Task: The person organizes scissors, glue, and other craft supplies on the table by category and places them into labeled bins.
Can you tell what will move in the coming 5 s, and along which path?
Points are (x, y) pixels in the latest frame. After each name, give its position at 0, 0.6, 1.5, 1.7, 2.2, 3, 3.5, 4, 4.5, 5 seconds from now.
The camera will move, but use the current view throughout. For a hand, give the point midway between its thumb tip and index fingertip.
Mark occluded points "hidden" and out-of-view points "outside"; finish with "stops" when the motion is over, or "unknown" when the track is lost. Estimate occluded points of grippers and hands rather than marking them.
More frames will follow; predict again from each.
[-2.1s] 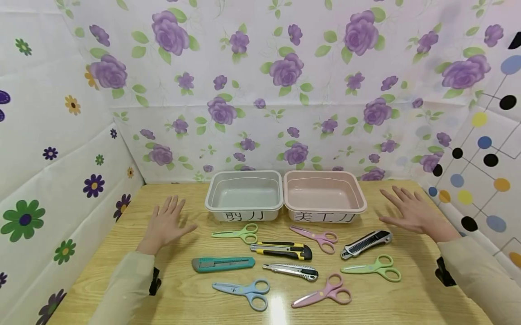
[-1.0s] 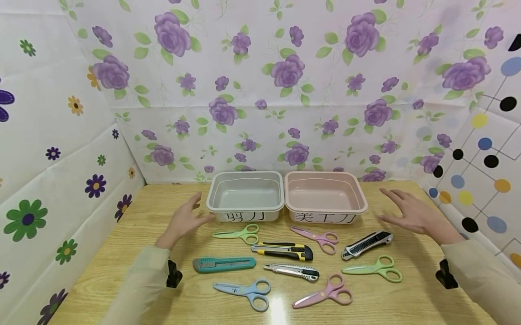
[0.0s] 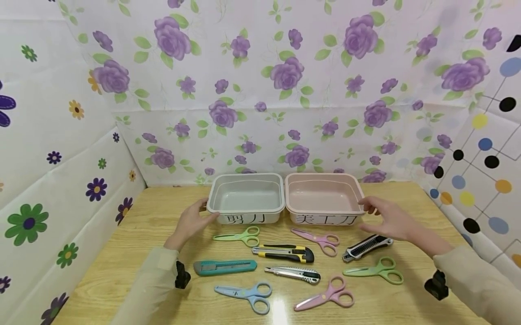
small pink scissors: (317, 239) (317, 239) (317, 239) (317, 239) (317, 239) (322, 237) (315, 237) (300, 220) (286, 200) (274, 193)
right hand: (353, 214) (337, 229) (323, 242) (323, 243) (324, 244) (329, 242) (323, 239) (309, 221) (294, 202) (282, 195)

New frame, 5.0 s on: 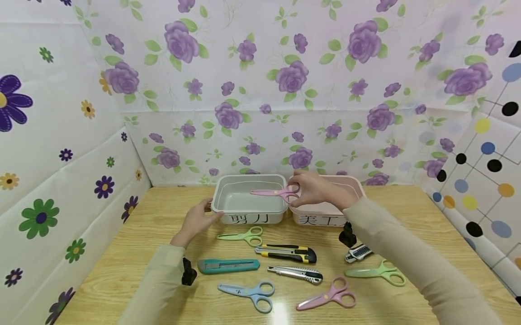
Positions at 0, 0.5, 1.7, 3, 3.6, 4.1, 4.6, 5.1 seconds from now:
small pink scissors: (278, 193) (272, 192) (265, 198) (261, 209) stops
right hand: (285, 195) (279, 194) (268, 196) (272, 198) (297, 218) (316, 237) (324, 265) (332, 285)

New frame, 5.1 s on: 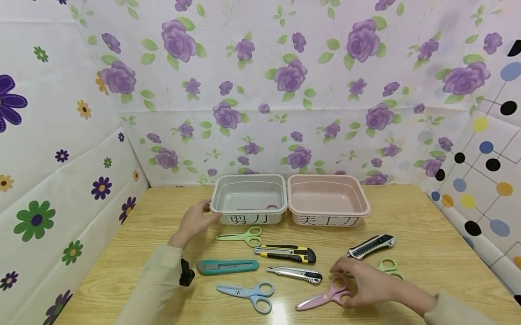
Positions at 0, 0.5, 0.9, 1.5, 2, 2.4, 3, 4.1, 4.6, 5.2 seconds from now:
pink scissors: (328, 296) (328, 296) (328, 295) (326, 294) (316, 267) (304, 238) (283, 210) (262, 197) stops
right hand: (331, 285) (333, 291) (334, 291) (335, 291) (323, 262) (312, 237) (293, 211) (269, 199) stops

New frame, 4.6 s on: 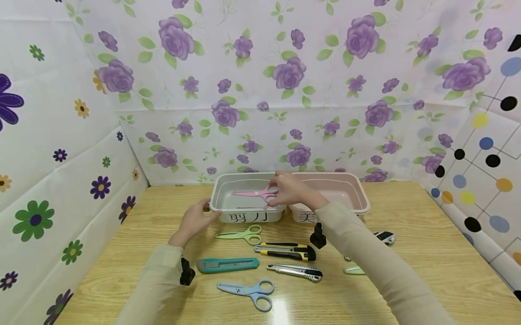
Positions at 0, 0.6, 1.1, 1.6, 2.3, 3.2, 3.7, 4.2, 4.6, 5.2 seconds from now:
pink scissors: (260, 193) (260, 193) (263, 195) (264, 200) (260, 206) stops
right hand: (265, 196) (266, 196) (269, 196) (268, 198) (271, 189) (315, 207) (342, 232) (373, 257) (381, 264) (379, 263)

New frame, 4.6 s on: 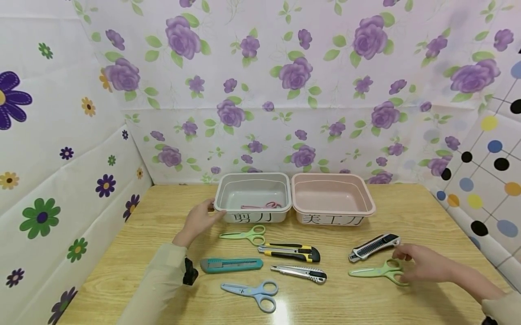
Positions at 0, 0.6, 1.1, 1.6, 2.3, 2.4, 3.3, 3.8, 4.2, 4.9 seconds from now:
light green scissors: (381, 271) (381, 271) (381, 271) (378, 267) (355, 235) (350, 231) (306, 198) (298, 191) (291, 187) (279, 192)
right hand: (386, 266) (385, 266) (384, 269) (384, 264) (363, 235) (357, 230) (314, 199) (304, 192) (299, 189) (283, 191)

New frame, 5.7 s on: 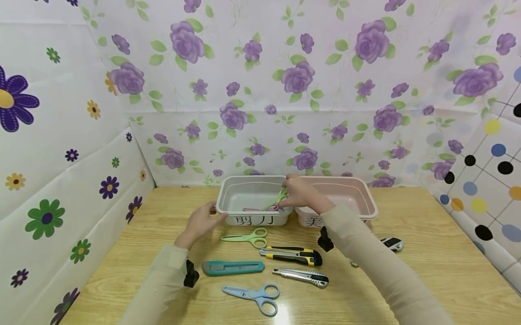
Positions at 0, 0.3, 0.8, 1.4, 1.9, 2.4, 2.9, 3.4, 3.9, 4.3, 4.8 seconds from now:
light green scissors: (277, 200) (276, 200) (263, 208) stops
right hand: (278, 197) (275, 199) (268, 196) (275, 197) (280, 208) (287, 222) (291, 236) (285, 257) (273, 275) (266, 287) (262, 295)

